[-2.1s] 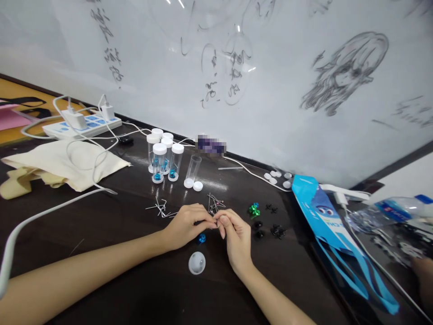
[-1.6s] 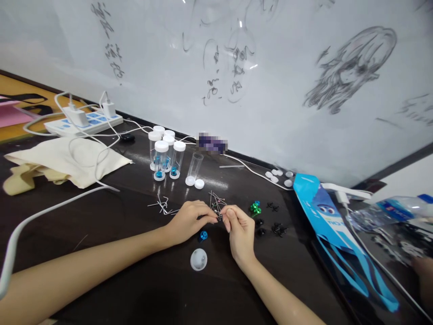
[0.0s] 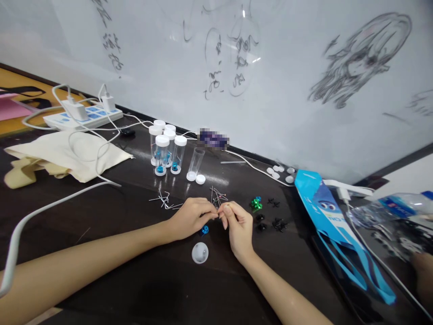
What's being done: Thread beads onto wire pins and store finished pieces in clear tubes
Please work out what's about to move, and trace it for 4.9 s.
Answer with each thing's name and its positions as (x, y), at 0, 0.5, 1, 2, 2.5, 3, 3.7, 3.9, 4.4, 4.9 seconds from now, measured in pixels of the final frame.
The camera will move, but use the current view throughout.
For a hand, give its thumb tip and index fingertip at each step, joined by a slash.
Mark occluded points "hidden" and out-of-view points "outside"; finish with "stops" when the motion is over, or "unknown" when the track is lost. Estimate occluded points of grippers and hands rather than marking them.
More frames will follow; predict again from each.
right hand: (224, 204)/(217, 215) (226, 203)/(217, 202) (225, 203)/(218, 199) (227, 204)/(222, 212) (229, 201)/(222, 206) (227, 202)/(219, 208) (227, 202)/(221, 215) (226, 203)/(221, 216) (227, 202)/(218, 207) (232, 200)/(224, 203)

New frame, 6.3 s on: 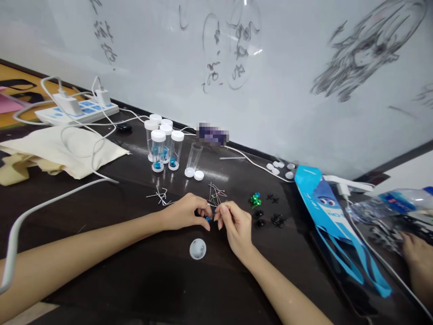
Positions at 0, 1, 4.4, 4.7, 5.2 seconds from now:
right hand: (221, 207)/(216, 215) (217, 210)/(212, 219) (235, 197)/(232, 200) (238, 195)/(234, 200) (215, 223)/(210, 216)

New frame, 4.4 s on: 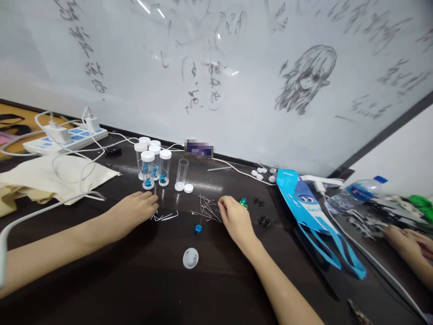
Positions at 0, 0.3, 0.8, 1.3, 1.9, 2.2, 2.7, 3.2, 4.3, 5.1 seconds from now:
thin white stick: hidden hidden (190, 228) (189, 230) (219, 208) (228, 198) (223, 199) (221, 199) (216, 201) hidden
right hand: (222, 204)/(220, 207) (224, 202)/(221, 207) (202, 229)/(198, 223) (196, 233)/(194, 237) (225, 213)/(217, 215) (229, 203)/(223, 206) (224, 204)/(219, 208) (222, 205)/(217, 208) (218, 205)/(214, 209) (208, 209)/(204, 213)

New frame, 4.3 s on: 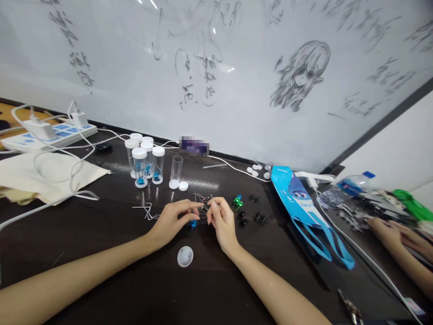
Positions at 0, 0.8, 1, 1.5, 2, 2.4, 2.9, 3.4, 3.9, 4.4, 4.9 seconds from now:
shiny blue bead: (194, 224) (194, 224) (194, 224) (194, 224) (189, 230) (190, 231) (190, 229) (192, 230) stops
left hand: (198, 214)/(206, 207) (198, 214)/(206, 208) (199, 215)/(206, 213) (201, 216)/(203, 224) (200, 218)/(207, 223) (199, 218)/(202, 228) (200, 217)/(205, 217) (199, 218)/(204, 221) (200, 219)/(202, 226) (203, 220)/(208, 219) (204, 217)/(206, 228)
right hand: (213, 202)/(209, 206) (203, 206)/(199, 210) (202, 207)/(200, 213) (201, 208)/(200, 218) stops

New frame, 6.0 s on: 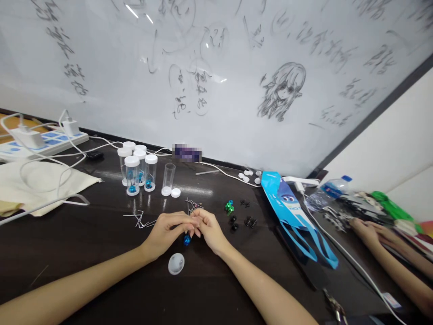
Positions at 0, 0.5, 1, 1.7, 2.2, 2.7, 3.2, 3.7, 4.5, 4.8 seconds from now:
round white plastic lid: (176, 264) (176, 264) (176, 264) (177, 275) (178, 277) (177, 275) (175, 276) (174, 274) (169, 268) (171, 269)
thin white stick: hidden hidden hidden hidden hidden hidden (214, 224) (191, 256) (179, 269) (179, 269)
small black bead cap: hidden hidden hidden hidden (246, 222) (191, 244) stops
left hand: (193, 223)/(201, 228) (174, 221)/(186, 217) (177, 258)/(176, 249) (173, 288)/(180, 273) (173, 292)/(180, 276) (174, 290)/(180, 272) (176, 302)/(174, 266) (174, 287)/(178, 274) (168, 278)/(171, 272) (170, 278)/(173, 272)
right hand: (192, 215)/(190, 224) (194, 214)/(187, 220) (222, 211)/(215, 208) (251, 221)/(251, 219) (248, 221)/(249, 221) (194, 243)/(193, 246) (220, 229)/(216, 228) (201, 248)/(195, 251) (187, 272)/(184, 277) (185, 270)/(185, 277)

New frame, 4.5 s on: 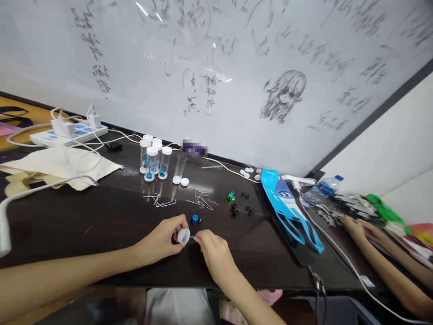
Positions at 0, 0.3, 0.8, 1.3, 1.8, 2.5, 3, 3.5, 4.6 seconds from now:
shiny blue bead: (195, 218) (195, 218) (195, 218) (195, 218) (195, 218) (195, 218) (197, 217) (199, 208) (196, 202)
thin metal wire pin: (198, 210) (198, 210) (198, 210) (198, 210) (198, 210) (198, 210) (198, 205) (199, 200) (197, 194)
thin white stick: (191, 237) (191, 238) (190, 238) (191, 237) (192, 234) (206, 223) (214, 204) (212, 197) (204, 200)
left hand: (182, 243)/(186, 238) (184, 244)/(187, 238) (184, 245)/(188, 239) (187, 244)/(188, 239) (188, 244)/(192, 237) (187, 216)/(192, 217) (199, 218)/(203, 220) (203, 210)/(203, 209) (200, 204)/(201, 201)
right hand: (198, 240)/(194, 244) (196, 238)/(195, 244) (196, 239)/(195, 243) (196, 240)/(192, 242) (196, 237)/(195, 240) (209, 226)/(209, 231) (216, 204)/(217, 208) (215, 199)/(214, 203) (208, 203)/(208, 206)

